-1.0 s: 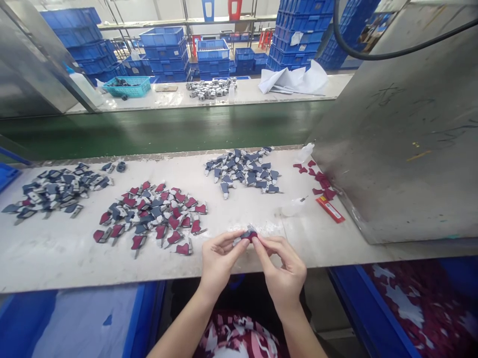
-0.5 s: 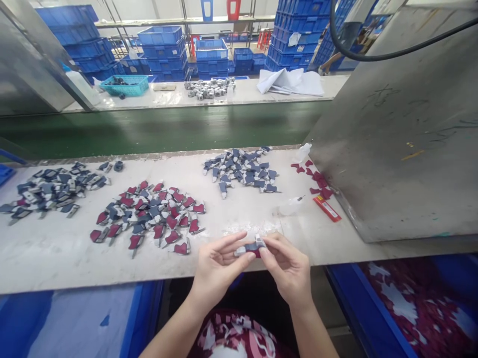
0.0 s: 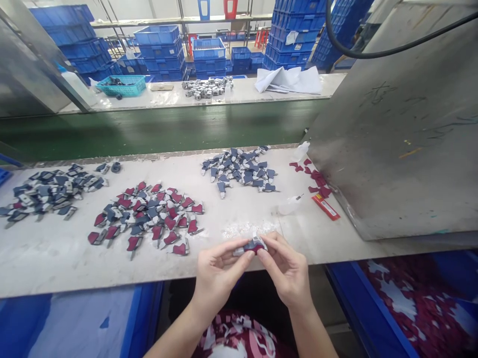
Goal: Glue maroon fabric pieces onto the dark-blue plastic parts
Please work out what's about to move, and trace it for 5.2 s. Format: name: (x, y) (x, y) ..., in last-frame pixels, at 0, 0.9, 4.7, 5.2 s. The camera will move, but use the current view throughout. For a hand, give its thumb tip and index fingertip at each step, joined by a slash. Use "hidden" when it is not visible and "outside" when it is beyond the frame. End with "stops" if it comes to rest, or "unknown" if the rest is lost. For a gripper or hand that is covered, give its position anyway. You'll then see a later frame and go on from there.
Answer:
dark-blue and white plastic part: hidden (291, 133) (260, 221) (259, 218)
maroon fabric piece: (254, 251) (249, 238) hidden hidden
left hand: (253, 254)/(252, 239) (245, 244)/(245, 232) (250, 221)/(243, 211) (249, 219)/(245, 210)

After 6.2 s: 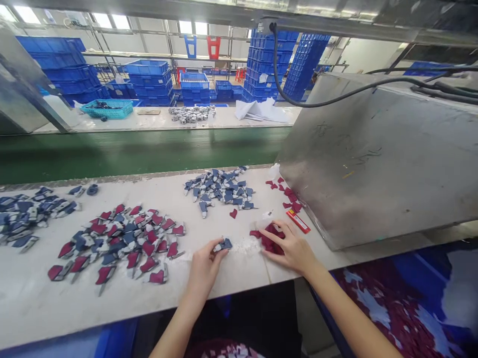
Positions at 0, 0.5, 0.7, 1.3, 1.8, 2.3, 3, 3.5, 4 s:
translucent glue bottle: (264, 221) (279, 222) (283, 260) (256, 253) (256, 252) (258, 260) (249, 255) (247, 255) (256, 257)
right hand: (264, 247)/(259, 231) (267, 236)/(267, 220) (263, 252)/(265, 238) (246, 248)/(244, 244) (247, 246)/(245, 243) (252, 253)/(248, 249) (240, 250)/(238, 245) (238, 249)/(236, 245) (250, 248)/(247, 248)

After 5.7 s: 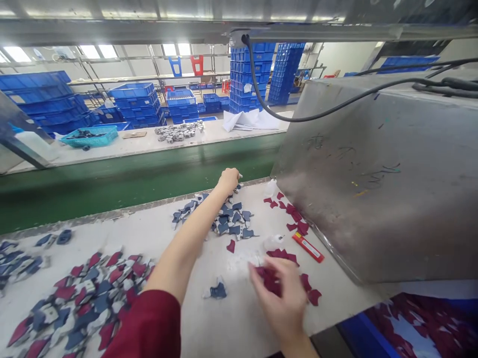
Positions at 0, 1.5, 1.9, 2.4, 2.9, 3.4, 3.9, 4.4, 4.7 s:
dark-blue and white plastic part: (217, 291) (223, 308) (221, 328) outside outside outside outside (221, 333) outside
maroon fabric piece: (232, 246) (224, 304) (229, 318) (233, 347) (234, 352) (234, 350) (236, 344) (225, 330) (229, 332)
left hand: (240, 181)/(240, 179) (222, 331)/(214, 313) (221, 351)/(213, 329) outside outside/(215, 357) outside outside outside/(213, 349) outside/(212, 339)
right hand: (252, 263)/(262, 252) (229, 322)/(230, 319) (234, 345)/(232, 343) outside/(226, 355) outside/(227, 353) outside/(222, 350) outside/(222, 338) (222, 344)/(218, 327) outside/(220, 347)

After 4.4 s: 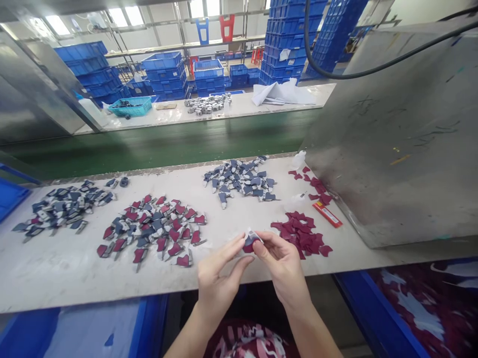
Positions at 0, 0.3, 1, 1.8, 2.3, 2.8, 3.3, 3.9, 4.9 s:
dark-blue and white plastic part: (250, 240) (247, 254) (247, 251) (181, 232) hidden hidden hidden hidden hidden
dark-blue and white plastic part: hidden hidden hidden hidden hidden (245, 231) (244, 241) stops
translucent glue bottle: (293, 203) (293, 203) (293, 203) (293, 203) (293, 203) (312, 241) (278, 245) (276, 243) (277, 250)
maroon fabric piece: (249, 248) (250, 250) (251, 249) (184, 228) hidden hidden hidden hidden hidden
left hand: (246, 257)/(247, 240) (243, 254)/(243, 242) (243, 253)/(244, 243) (186, 233)/(181, 226) (228, 210)/(216, 197) (240, 230)/(244, 229) (243, 246)/(243, 242) stops
right hand: (252, 242)/(247, 239) (245, 258)/(251, 242) (249, 263)/(253, 236) (252, 230)/(255, 216) (280, 208)/(283, 201) (288, 232)/(294, 222) (267, 240)/(269, 238) (266, 237)/(266, 236) (267, 243)/(267, 242)

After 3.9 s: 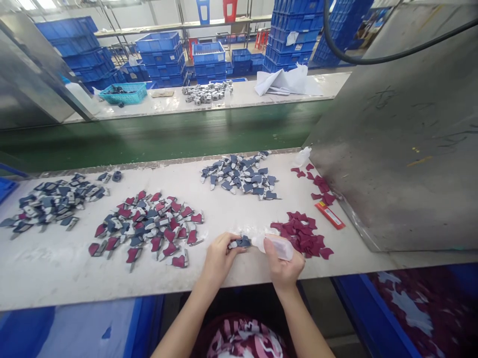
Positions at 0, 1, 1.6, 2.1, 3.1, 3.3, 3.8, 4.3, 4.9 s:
dark-blue and white plastic part: (243, 242) (242, 241) (240, 241) (242, 242) (241, 238) (241, 238) (240, 241) (242, 247) (245, 266)
translucent glue bottle: (276, 247) (277, 254) (270, 250) (282, 250) (244, 211) stops
maroon fabric piece: hidden hidden hidden hidden (277, 227) (275, 226) (243, 245) (243, 252) (247, 272)
left hand: (241, 247)/(242, 243) (243, 247)/(241, 242) (244, 246)/(242, 242) (244, 247)/(242, 242) (242, 244)/(241, 239) (241, 243)/(241, 237) (236, 249)/(238, 238) (241, 258)/(240, 244) (249, 277)/(246, 259)
right hand: (265, 239)/(265, 238) (266, 247)/(267, 244) (259, 244)/(259, 243) (271, 241)/(272, 246) (269, 224)/(270, 217) (276, 222)/(273, 226) (246, 245)/(246, 242) (249, 255)/(247, 254) (250, 268)/(244, 259)

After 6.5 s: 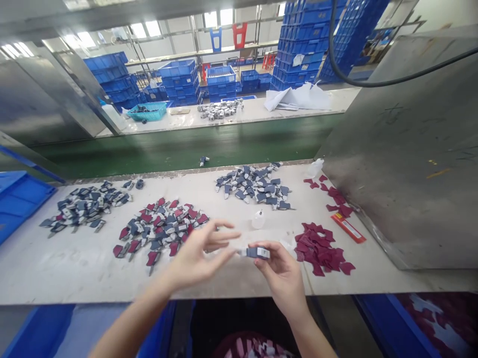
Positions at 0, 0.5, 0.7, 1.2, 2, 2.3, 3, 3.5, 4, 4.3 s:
dark-blue and white plastic part: (256, 253) (285, 257) (289, 247) (283, 245) (272, 283) (270, 277) (265, 282) hidden hidden hidden
dark-blue and white plastic part: (204, 161) (196, 161) (208, 163) (230, 215) (230, 215) (230, 215) (230, 215) (230, 215) (234, 217) (253, 245)
translucent glue bottle: (258, 220) (258, 220) (258, 220) (258, 220) (258, 220) (258, 220) (258, 220) (258, 220) (250, 221) (300, 249)
maroon fabric piece: hidden hidden (292, 255) (283, 253) (271, 277) (271, 272) (264, 276) hidden hidden hidden
left hand: (234, 240)/(232, 224) (206, 162)/(204, 159) (207, 168)/(212, 163) (281, 264)/(284, 242) (268, 279)/(264, 249) (271, 275)/(262, 252) (257, 278)/(263, 285) (181, 213)/(185, 213) (233, 221)/(233, 218) (250, 246)/(252, 243)
right hand: (254, 257)/(256, 249) (288, 256)/(282, 245) (298, 247)/(287, 235) (292, 248)/(280, 242) (270, 276)/(270, 281) (274, 270)/(275, 275) (268, 277)/(265, 284) (247, 242)/(250, 227) (250, 233)/(244, 218) (282, 245)/(293, 237)

